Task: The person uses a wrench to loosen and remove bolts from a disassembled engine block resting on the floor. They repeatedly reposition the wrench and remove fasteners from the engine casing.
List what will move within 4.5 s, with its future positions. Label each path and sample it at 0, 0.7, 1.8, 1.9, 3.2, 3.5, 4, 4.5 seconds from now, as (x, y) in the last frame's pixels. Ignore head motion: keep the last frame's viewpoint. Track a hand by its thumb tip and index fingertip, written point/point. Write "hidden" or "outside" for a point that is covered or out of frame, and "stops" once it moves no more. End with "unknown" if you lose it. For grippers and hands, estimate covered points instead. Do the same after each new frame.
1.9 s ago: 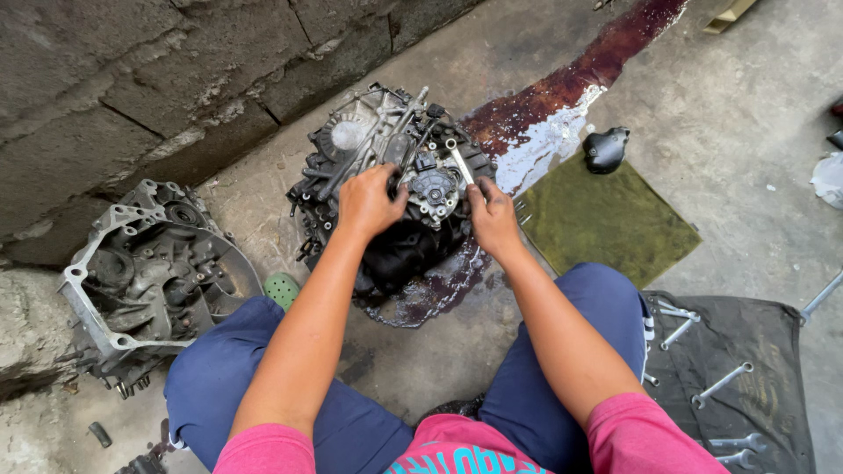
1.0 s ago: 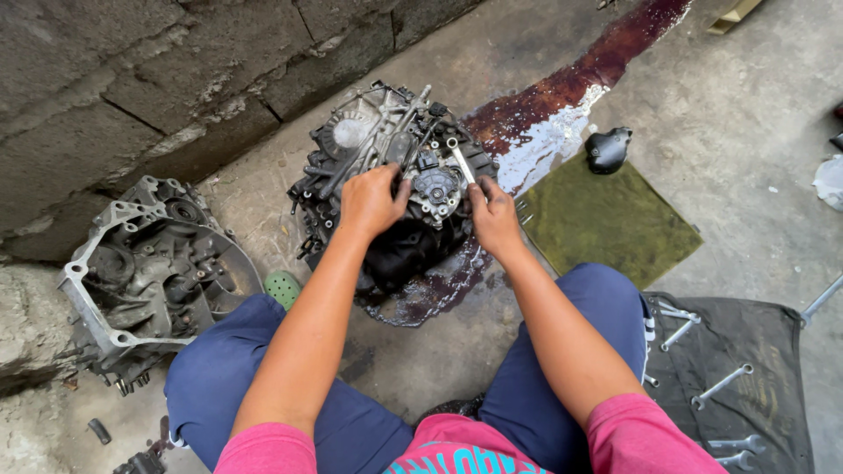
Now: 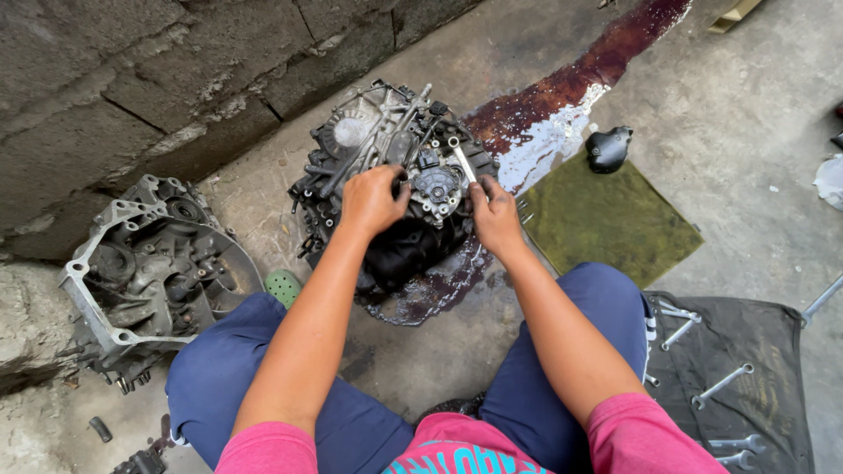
right hand: (474, 184)/(472, 195) (473, 184)/(471, 195) (474, 184)/(472, 194) (474, 184)/(472, 194) (472, 184)/(471, 196) (473, 185)/(472, 194) (478, 180)/(464, 180) (475, 183)/(462, 179)

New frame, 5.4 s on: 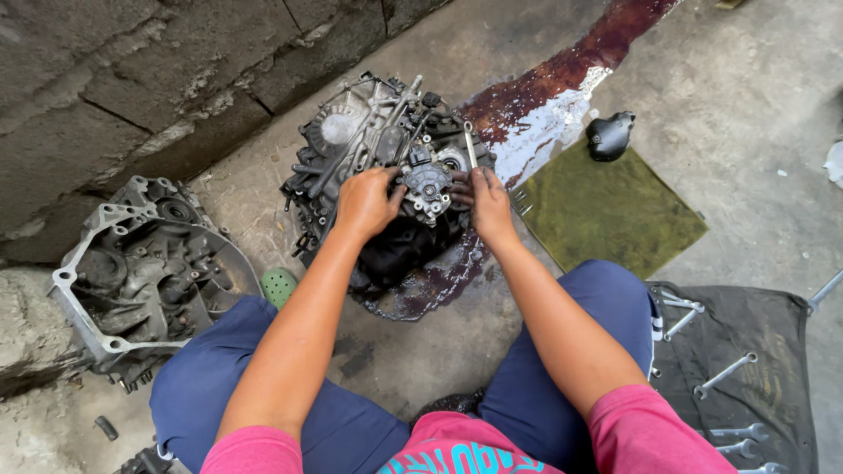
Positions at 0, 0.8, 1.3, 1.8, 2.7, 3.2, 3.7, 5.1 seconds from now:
left hand: (403, 189)/(397, 171) (396, 190)/(393, 178) (400, 192)/(393, 180) (400, 193)/(385, 191) (402, 186)/(389, 173) (407, 187)/(397, 184) (407, 192)/(397, 172) (408, 182)/(394, 183)
right hand: (475, 163)/(461, 166) (482, 182)/(464, 187) (483, 170)/(466, 177) (483, 168)/(464, 177) stops

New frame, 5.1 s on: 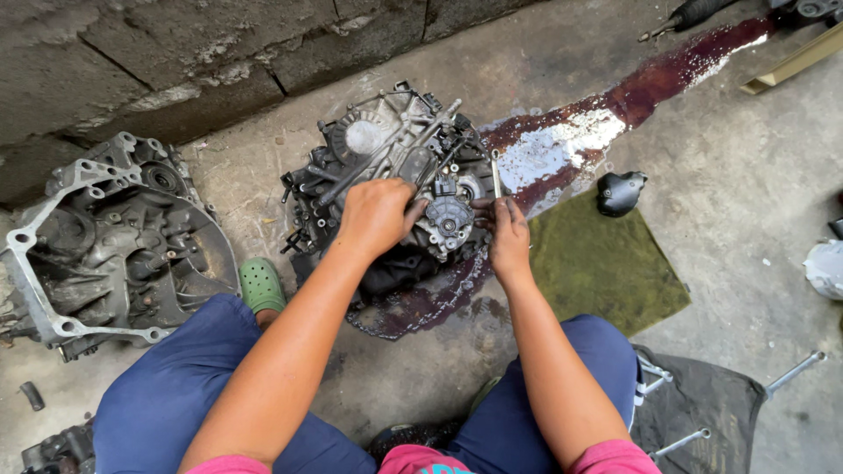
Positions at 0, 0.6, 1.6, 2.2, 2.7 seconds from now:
left hand: (423, 205)/(408, 202) (428, 206)/(415, 204) (425, 207)/(420, 194) (421, 206)/(416, 184) (411, 207)/(407, 170)

